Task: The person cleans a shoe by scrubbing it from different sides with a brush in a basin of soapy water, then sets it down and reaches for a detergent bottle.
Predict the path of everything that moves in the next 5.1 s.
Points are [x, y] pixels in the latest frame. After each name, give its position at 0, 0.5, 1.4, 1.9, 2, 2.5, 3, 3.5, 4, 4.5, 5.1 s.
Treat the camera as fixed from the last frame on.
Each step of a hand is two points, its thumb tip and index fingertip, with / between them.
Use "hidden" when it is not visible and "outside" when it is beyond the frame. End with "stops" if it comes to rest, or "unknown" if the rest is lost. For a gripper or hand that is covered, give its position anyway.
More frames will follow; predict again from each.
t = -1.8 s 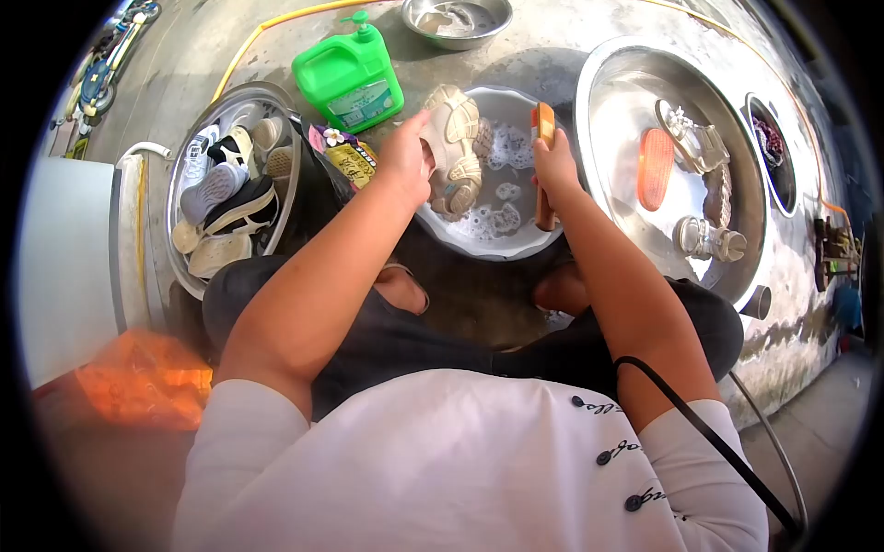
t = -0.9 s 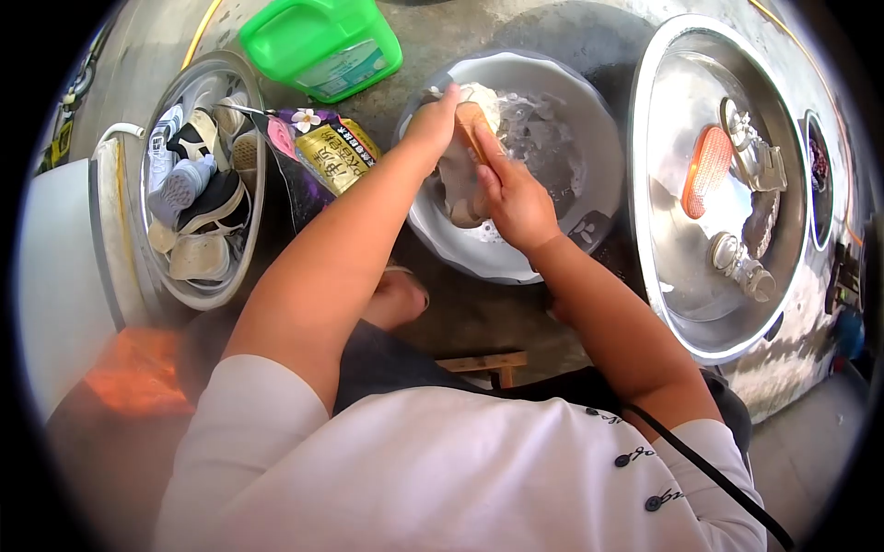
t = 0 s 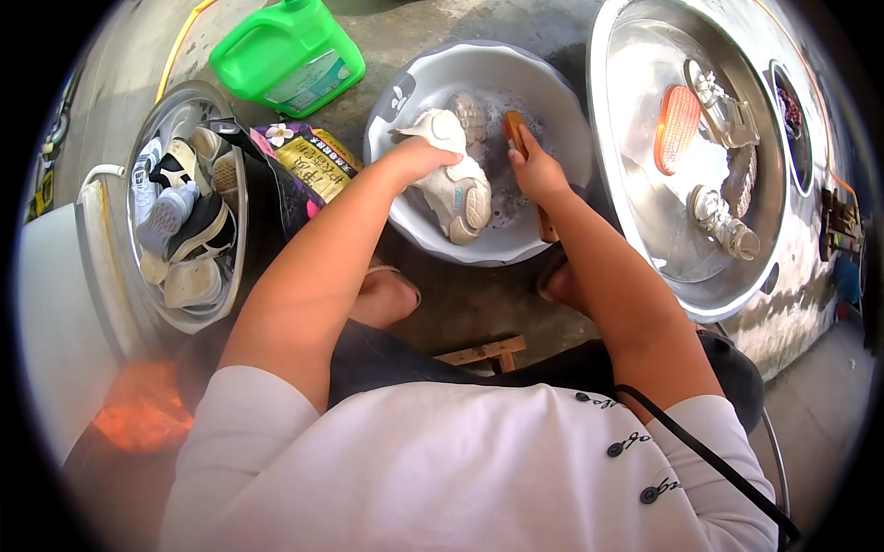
white sneaker with beige sole: [450, 177] [467, 115] [390, 124] [397, 119] [410, 118] [409, 114] [410, 116] [416, 109] [430, 112] [467, 113] [462, 92]
wooden long-handled scrub brush: [530, 174] [537, 163] [425, 169] [456, 147] [428, 167] [525, 137] [486, 148] [452, 152] [517, 126] [535, 127] [516, 108]
left hand: [460, 156]/[453, 154] [422, 89]/[429, 94] [370, 100]/[393, 100] [375, 93]/[405, 92] [368, 95]/[401, 97] [363, 86]/[406, 87] [382, 81]/[422, 84] [372, 77]/[419, 84] [386, 82]/[433, 89] [467, 119]/[456, 116] [455, 85]/[462, 90]
right hand: [513, 153]/[527, 125] [545, 125]/[553, 115] [415, 149]/[419, 113] [439, 125]/[439, 96] [434, 135]/[434, 105] [510, 115]/[517, 95] [472, 124]/[479, 102] [432, 135]/[432, 99] [501, 104]/[511, 82] [532, 91]/[535, 84] [508, 106]/[507, 75]

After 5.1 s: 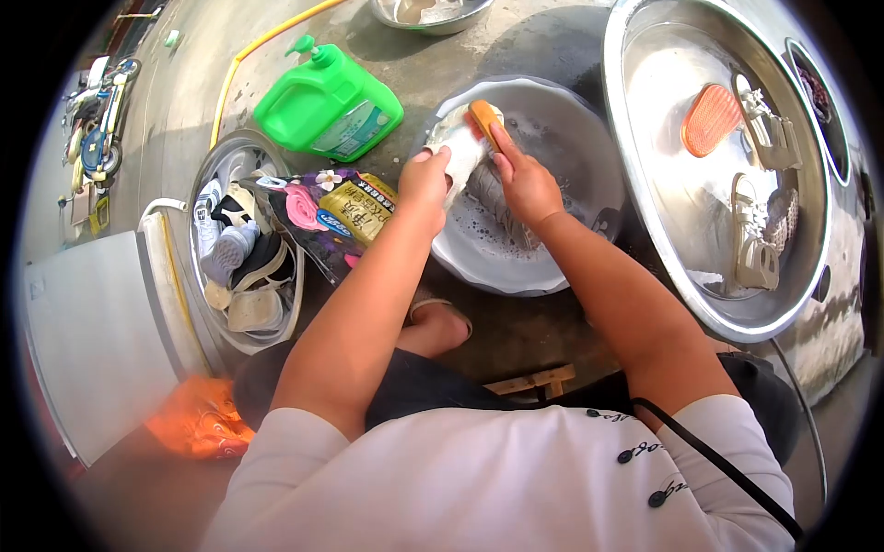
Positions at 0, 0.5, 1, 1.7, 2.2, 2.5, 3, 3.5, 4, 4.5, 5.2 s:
white sneaker with beige sole: [453, 152] [467, 136] [471, 148] [472, 148] [454, 145] [453, 141] [446, 133] [453, 132] [453, 134] [460, 154] [471, 155]
wooden long-handled scrub brush: [507, 160] [471, 198] [519, 149] [542, 186] [491, 164] [498, 151] [503, 177] [534, 177] [491, 180] [510, 149] [556, 166]
left hand: [444, 147]/[454, 147] [423, 131]/[443, 141] [438, 132]/[457, 137] [458, 132]/[460, 133] [429, 118]/[433, 118] [429, 120]/[434, 118] [415, 121]/[418, 119] [439, 110]/[438, 120] [444, 118]/[442, 120] [450, 144]/[446, 144] [457, 140]/[461, 146]
right hand: [499, 159]/[496, 127] [454, 181]/[450, 145] [508, 142]/[506, 112] [545, 163]/[551, 142] [479, 165]/[478, 125] [485, 141]/[483, 103] [496, 163]/[507, 129] [529, 173]/[536, 142] [481, 170]/[489, 132] [504, 127]/[514, 104] [548, 147]/[563, 127]

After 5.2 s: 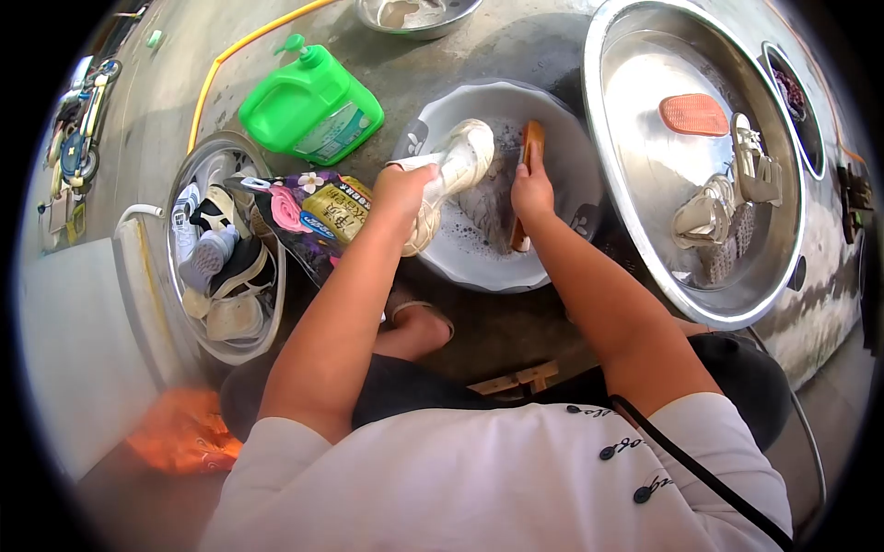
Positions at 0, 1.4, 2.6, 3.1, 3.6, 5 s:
white sneaker with beige sole: [446, 177] [464, 162] [402, 165] [388, 164] [382, 161] [384, 148]
wooden long-handled scrub brush: [526, 184] [531, 176] [480, 171] [458, 179] [438, 197] [430, 169]
left hand: [434, 162]/[435, 166] [468, 186]/[457, 179] [409, 139]/[433, 135] [399, 135]/[426, 129] [387, 136]/[414, 131] [360, 118]/[403, 115]
right hand: [519, 166]/[534, 144] [534, 143]/[517, 144] [459, 158]/[462, 131] [446, 157]/[447, 130] [420, 183]/[420, 148] [420, 167]/[415, 138]

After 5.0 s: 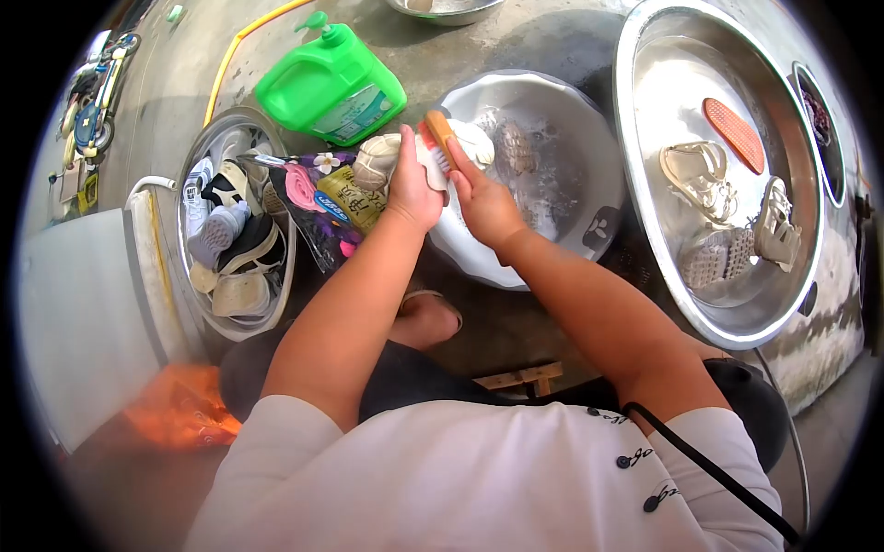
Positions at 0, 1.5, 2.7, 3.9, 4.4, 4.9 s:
white sneaker with beige sole: [421, 156] [425, 150] [425, 138] stops
wooden long-handled scrub brush: [466, 182] [453, 196] [522, 184] [497, 186] [483, 178] [490, 190]
left hand: [399, 125]/[444, 123] [393, 120]/[438, 122] [371, 112]/[429, 109] [384, 109]/[440, 108] [383, 106]/[438, 104] [396, 101]/[451, 102]
right hand: [455, 179]/[453, 149] [443, 190]/[443, 150] [519, 176]/[530, 150] [482, 182]/[485, 150] [472, 184]/[467, 150] [482, 189]/[485, 155]

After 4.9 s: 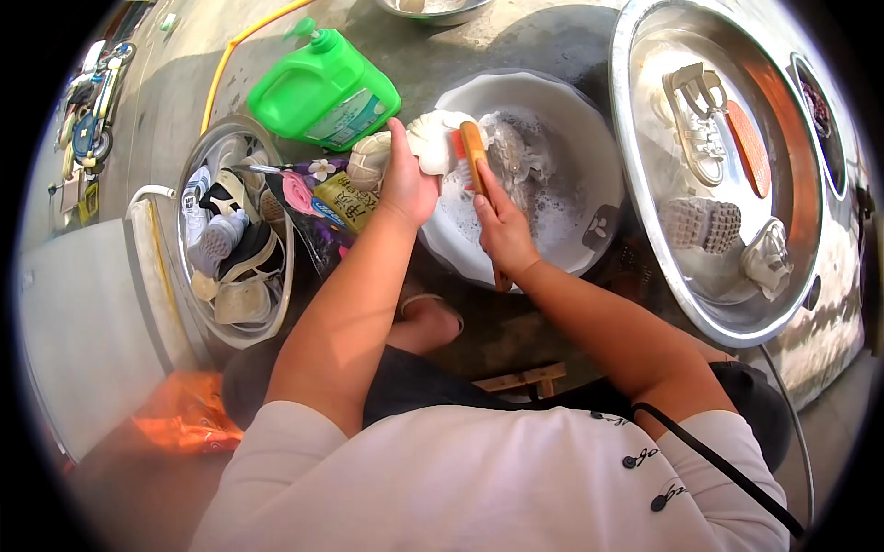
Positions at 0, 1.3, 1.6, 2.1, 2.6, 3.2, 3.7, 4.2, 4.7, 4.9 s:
white sneaker with beige sole: [416, 149] [403, 151] [423, 153] [404, 146] [433, 191] [417, 179] [427, 190] [453, 137] [447, 157] [440, 175]
wooden long-handled scrub brush: [486, 201] [461, 193] [501, 164] [458, 180] [453, 146] [436, 158] [437, 152] [540, 187] [474, 155] [451, 188]
left hand: [388, 117]/[445, 114] [386, 120]/[432, 120] [421, 133]/[417, 140] [343, 117]/[388, 120] [393, 110]/[418, 138] [349, 108]/[396, 116] [372, 101]/[413, 117] [431, 117]/[449, 121] [434, 135]/[444, 127] [427, 152]/[443, 146]
right hand: [478, 201]/[481, 167] [458, 188]/[461, 150] [490, 153]/[486, 127] [460, 200]/[450, 160] [445, 149]/[435, 117] [424, 169]/[414, 129] [423, 157]/[407, 121] [527, 186]/[530, 159] [463, 162]/[457, 124] [440, 192]/[431, 149]

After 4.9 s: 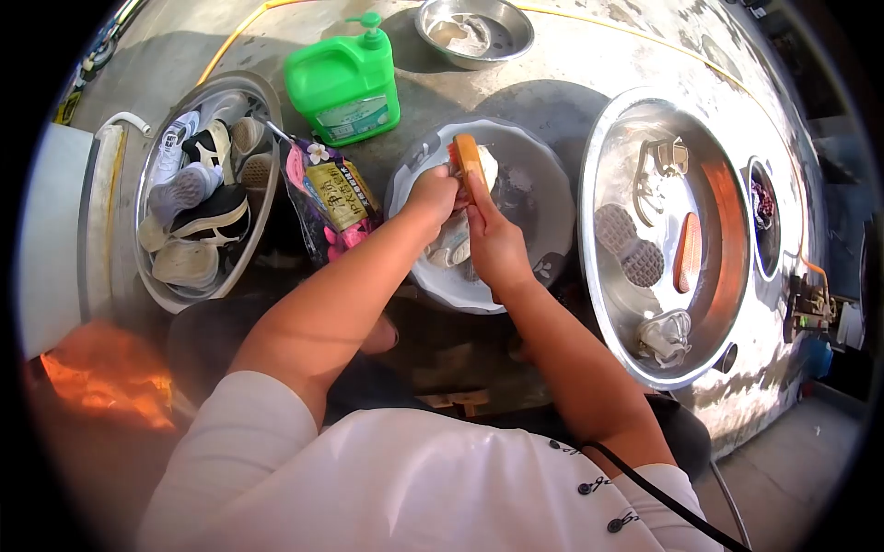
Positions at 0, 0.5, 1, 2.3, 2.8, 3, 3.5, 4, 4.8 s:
white sneaker with beige sole: [463, 200] [467, 200] [484, 200] [468, 195] [466, 201] [464, 212] [474, 220] [459, 229] [453, 242]
wooden long-handled scrub brush: [481, 210] [511, 191] [539, 176] [472, 224] [469, 231] [493, 218] [483, 260] [510, 267] [512, 260]
left hand: [460, 178]/[471, 178] [459, 193]/[470, 192] [476, 183]/[486, 178] [424, 163]/[464, 171] [430, 165]/[466, 171] [450, 175]/[486, 189] [455, 182]/[487, 199] [476, 225]/[486, 233] [470, 260]/[471, 261]
right hand: [472, 210]/[473, 175] [499, 185]/[502, 156] [535, 144]/[545, 136] [462, 233]/[460, 201] [453, 225]/[456, 194] [479, 205]/[484, 178] [468, 252]/[468, 220] [499, 266]/[496, 236] [504, 269]/[489, 243]

